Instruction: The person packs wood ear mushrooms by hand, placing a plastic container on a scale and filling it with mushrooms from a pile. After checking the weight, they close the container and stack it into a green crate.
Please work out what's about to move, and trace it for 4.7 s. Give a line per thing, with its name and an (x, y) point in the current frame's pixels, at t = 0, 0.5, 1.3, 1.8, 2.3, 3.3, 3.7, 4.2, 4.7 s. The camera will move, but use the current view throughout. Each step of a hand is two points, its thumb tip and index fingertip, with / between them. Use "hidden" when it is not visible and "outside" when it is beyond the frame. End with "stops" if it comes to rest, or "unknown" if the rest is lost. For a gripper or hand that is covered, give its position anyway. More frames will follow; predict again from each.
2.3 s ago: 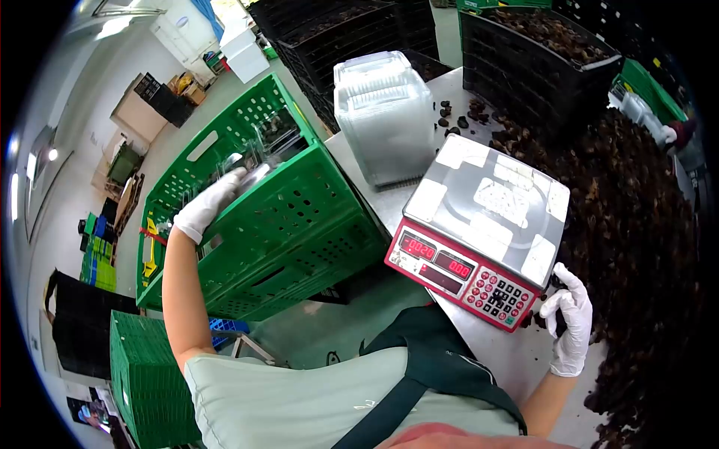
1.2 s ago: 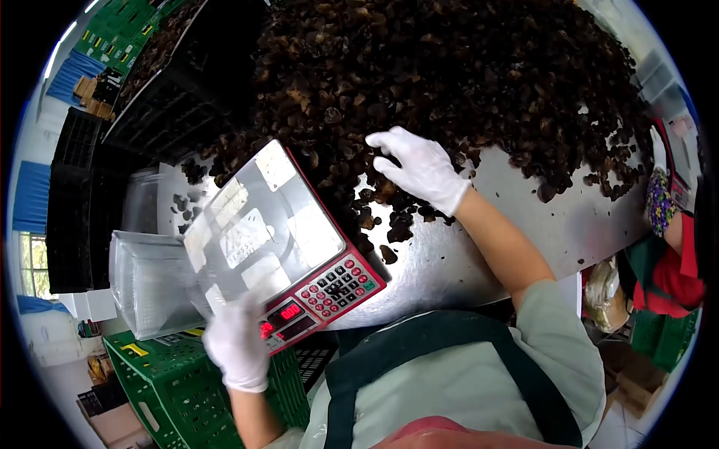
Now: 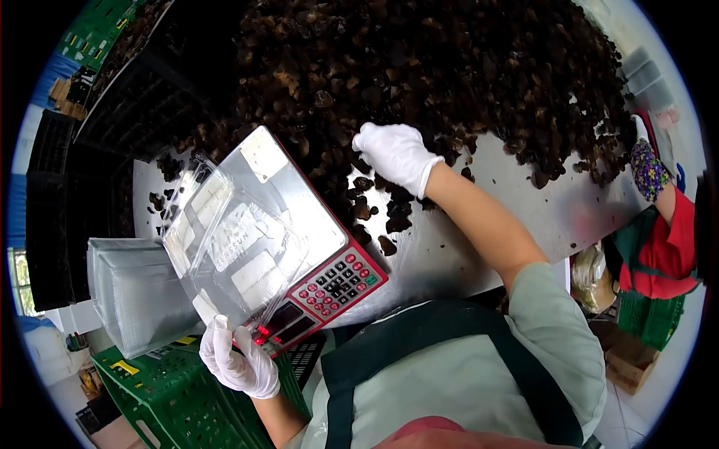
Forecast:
clear plastic clamshell container: (234, 238) (234, 240) (234, 237) (234, 237) (234, 237) (255, 228) (254, 229) (252, 229) (252, 238)
handful of wood ear mushrooms: hidden hidden hidden hidden (411, 125) (267, 252) stops
handful of wood ear mushrooms: hidden hidden hidden hidden hidden hidden hidden (423, 119) (276, 197)
left hand: (235, 328)/(218, 318) (257, 338)/(252, 334) (401, 313)/(418, 297) (397, 309)/(414, 290) (397, 312)/(412, 294) (256, 316)/(225, 300) (255, 316)/(229, 299) (258, 313)/(236, 298) (258, 315)/(221, 304)
right hand: (369, 155)/(365, 146) (358, 136)/(343, 127) (571, 251)/(571, 228) (382, 222)/(370, 171) (393, 114)/(390, 119) (352, 177)/(358, 115) (386, 146)/(385, 94) (413, 102)/(409, 99) (239, 178)/(241, 181)

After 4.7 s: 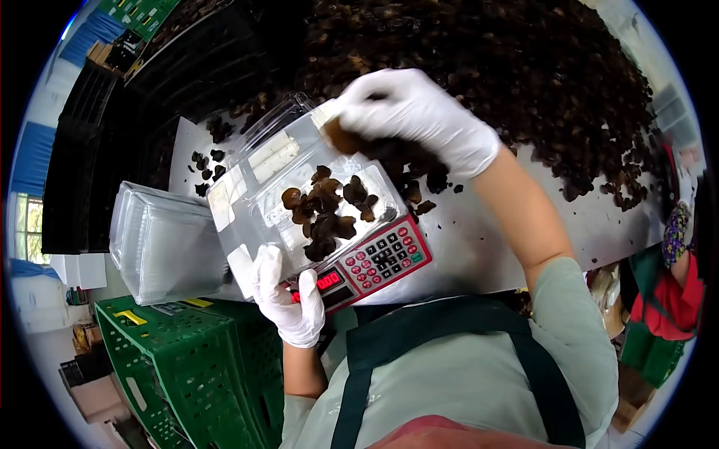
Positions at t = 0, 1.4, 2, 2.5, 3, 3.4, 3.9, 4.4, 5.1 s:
clear plastic clamshell container: (312, 196) (303, 185) (304, 185) (305, 184) (297, 190) (283, 203) (296, 196) stops
handful of wood ear mushrooms: hidden hidden (493, 121) (495, 112) (412, 110) hidden hidden hidden hidden
left hand: (304, 272)/(272, 251) (307, 251)/(271, 226) (306, 253)/(277, 226) (304, 254)/(280, 225) (304, 257)/(262, 230) (298, 256)/(247, 227) (272, 224)/(261, 198) (253, 224)/(252, 211) (242, 226)/(231, 217)
right hand: (342, 118)/(337, 125) (447, 87)/(455, 60) (496, 84)/(472, 90) (515, 79)/(482, 88) (385, 91)/(373, 96) (299, 232)/(241, 189) (482, 135)/(473, 129) (502, 160)/(493, 153) (500, 166)/(491, 158)

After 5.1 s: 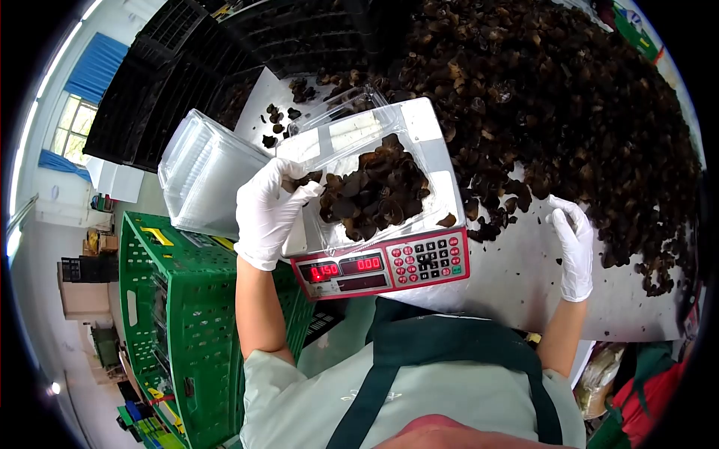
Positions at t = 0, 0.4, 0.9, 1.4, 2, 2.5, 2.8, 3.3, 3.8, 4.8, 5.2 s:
small clump of wood ear mushrooms: (301, 181) (478, 288) hidden hidden hidden hidden hidden hidden hidden hidden hidden
handful of wood ear mushrooms: hidden hidden hidden hidden (473, 223) (528, 211) (387, 159) hidden hidden hidden hidden
left hand: (308, 186)/(301, 174) (471, 308)/(480, 283) (460, 313)/(480, 307) (451, 310)/(477, 300) (455, 313)/(475, 301) (429, 319)/(446, 307) (387, 306)/(399, 304) (283, 273)/(285, 266) (289, 208)/(284, 192) (367, 150)/(352, 74) (277, 146)/(274, 125)
right hand: (557, 212)/(551, 202) (506, 269)/(472, 275) (584, 294)/(587, 274) (544, 187)/(548, 167) (476, 248)/(479, 228) (542, 184)/(517, 189) (381, 169)/(377, 142) (411, 153)/(397, 112) (520, 190)/(518, 173) (452, 152)/(432, 137) (451, 217)/(447, 197)

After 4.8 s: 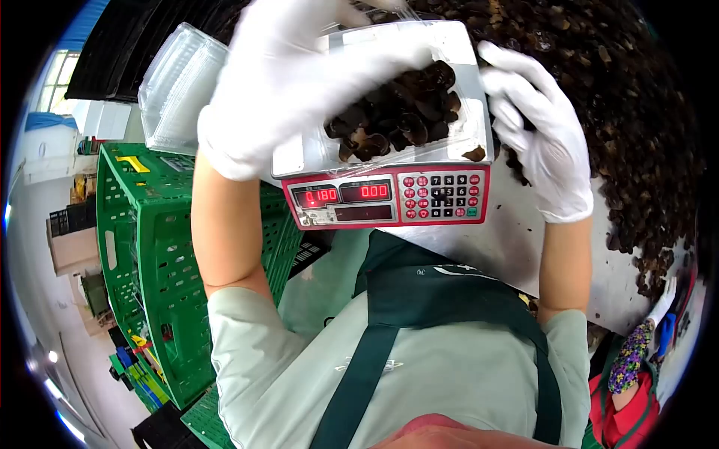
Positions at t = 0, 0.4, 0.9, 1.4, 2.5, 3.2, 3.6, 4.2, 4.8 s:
clear plastic clamshell container: (390, 107) (390, 107) (390, 107) (390, 107) (390, 107) (383, 76) (385, 110) (400, 108) (252, 272)
left hand: (419, 37)/outside (281, 45)/(279, 23) (404, 62)/(392, 48) (374, 43)/(370, 30) (296, 55)/(283, 34) (286, 50)/(264, 15) (327, 167)/(319, 119) (338, 171)/(307, 106) (196, 335)/(175, 257)
right hand: (509, 75)/(483, 54) (486, 150)/(482, 128) (486, 80)/(500, 84) (520, 108)/(517, 108) (539, 135)/(527, 115) (509, 44)/(483, 40) (460, 120)/(459, 77) (478, 147)/(475, 93) (330, 250)/(323, 162)

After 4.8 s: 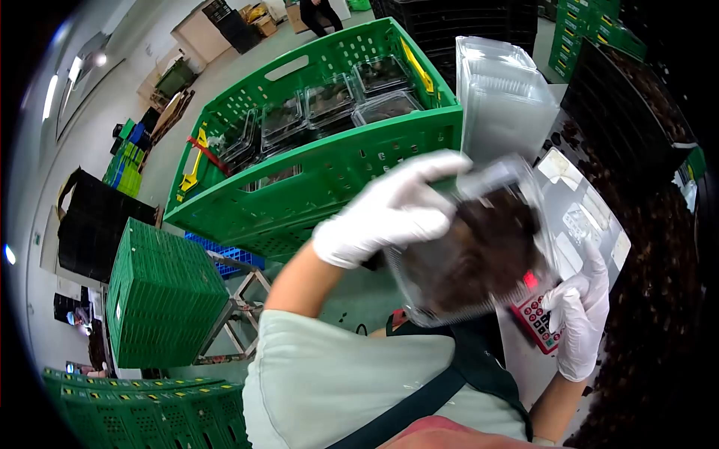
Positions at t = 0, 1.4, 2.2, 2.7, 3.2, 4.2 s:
clear plastic clamshell container: hidden (545, 43) (582, 223) stops
left hand: (449, 230)/(454, 165) (543, 61)/(540, 61) (503, 322)/(504, 322) unknown
right hand: (564, 285)/(579, 245) (575, 374)/(590, 361) (602, 334)/(622, 316) (618, 302)/(622, 301) (609, 205)/(606, 195) (621, 357)/(636, 335)

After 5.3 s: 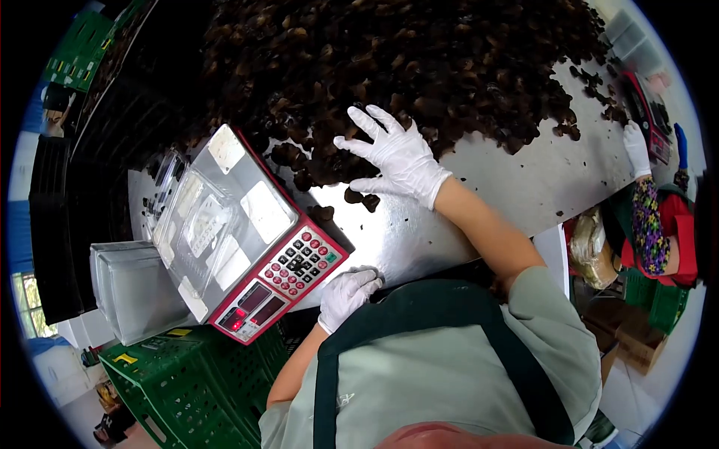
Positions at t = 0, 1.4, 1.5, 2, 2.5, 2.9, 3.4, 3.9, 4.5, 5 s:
clear plastic clamshell container: (202, 224) (203, 183) (199, 213) (212, 214) (212, 218) (209, 215) (208, 223) stops
handful of wood ear mushrooms: hidden (226, 188) (216, 238) stops
handful of wood ear mushrooms: hidden hidden hidden hidden (399, 122) (399, 120) (380, 116) (353, 149) (365, 158) (264, 165)
left hand: (376, 293)/(380, 283) (223, 281)/(212, 270) (220, 282)/(213, 277) (216, 283)/(211, 278) (217, 286)/(212, 281) (213, 288)/(210, 285) (207, 297)/(195, 295) (356, 207)/(367, 186) (369, 205)/(373, 197) (310, 293)/(308, 276)
right hand: (359, 183)/(341, 137) (206, 272)/(190, 232) (221, 251)/(202, 205) (383, 175)/(373, 120) (392, 122)/(389, 104) (409, 85)/(374, 92) (391, 79)/(355, 87) (375, 115)/(332, 122) (384, 125)/(345, 126) (251, 123)/(236, 134)

